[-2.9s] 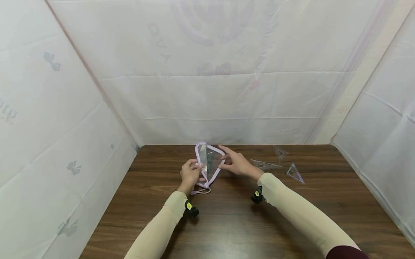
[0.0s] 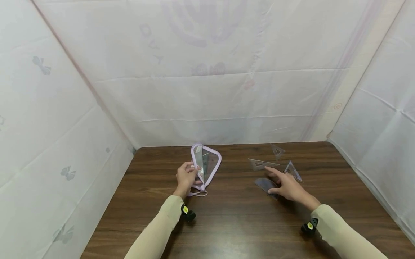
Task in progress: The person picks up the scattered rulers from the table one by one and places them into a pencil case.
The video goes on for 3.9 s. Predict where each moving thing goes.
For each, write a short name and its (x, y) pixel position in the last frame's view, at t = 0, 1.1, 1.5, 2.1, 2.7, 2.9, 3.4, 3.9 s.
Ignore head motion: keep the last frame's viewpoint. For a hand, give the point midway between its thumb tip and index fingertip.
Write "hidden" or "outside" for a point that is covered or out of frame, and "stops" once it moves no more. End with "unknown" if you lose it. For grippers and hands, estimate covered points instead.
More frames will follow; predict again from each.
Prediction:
translucent semicircular protractor: (265, 186) (265, 184) (265, 183) (267, 183) (270, 174) (270, 173) (268, 169) (264, 166)
right hand: (263, 180) (261, 183) (261, 184) (264, 178) (267, 169) (267, 167) (265, 164) (261, 161)

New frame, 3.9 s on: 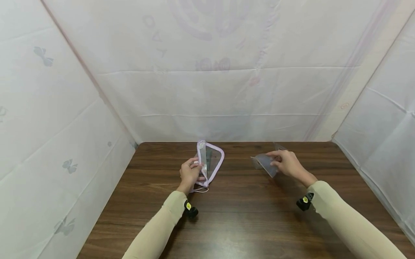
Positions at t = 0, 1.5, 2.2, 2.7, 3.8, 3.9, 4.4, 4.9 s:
translucent semicircular protractor: (267, 165) (243, 154) (235, 152) (226, 152) (215, 154) (215, 155) (211, 156) (210, 157)
right hand: (264, 160) (241, 150) (232, 148) (224, 149) (211, 150) (210, 151) (207, 153) (206, 154)

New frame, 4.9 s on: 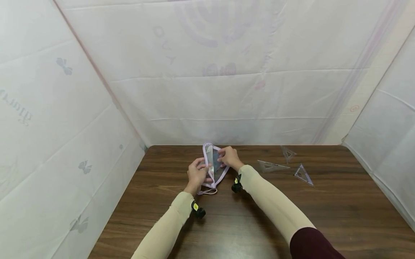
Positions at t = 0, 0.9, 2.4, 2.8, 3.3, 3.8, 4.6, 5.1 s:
right hand: (213, 157) (213, 158) (213, 153) (216, 150) (223, 149) (230, 150) (242, 150) (251, 154)

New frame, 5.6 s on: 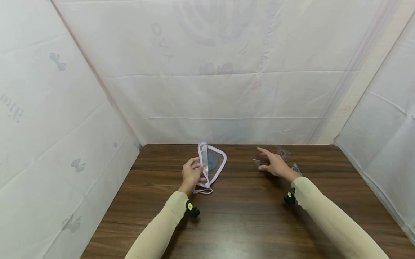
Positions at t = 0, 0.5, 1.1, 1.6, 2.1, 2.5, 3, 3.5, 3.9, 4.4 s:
long clear triangle ruler: (259, 163) (259, 163) (261, 164) (262, 162) (262, 161) (264, 161) (265, 161) (266, 161) (267, 159) (267, 157)
right hand: (254, 158) (255, 160) (257, 162) (258, 162) (260, 159) (261, 158) (261, 158) (263, 156) (264, 154) (265, 152)

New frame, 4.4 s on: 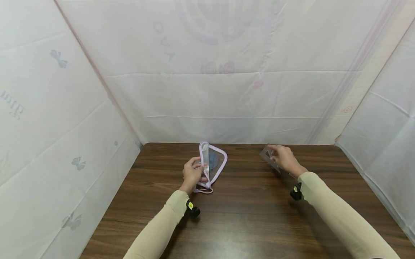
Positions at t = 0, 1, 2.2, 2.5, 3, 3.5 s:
long clear triangle ruler: (268, 157) (267, 155) (258, 152) (254, 151) (248, 151) (243, 151)
right hand: (265, 152) (264, 150) (254, 148) (250, 147) (244, 147) (239, 147)

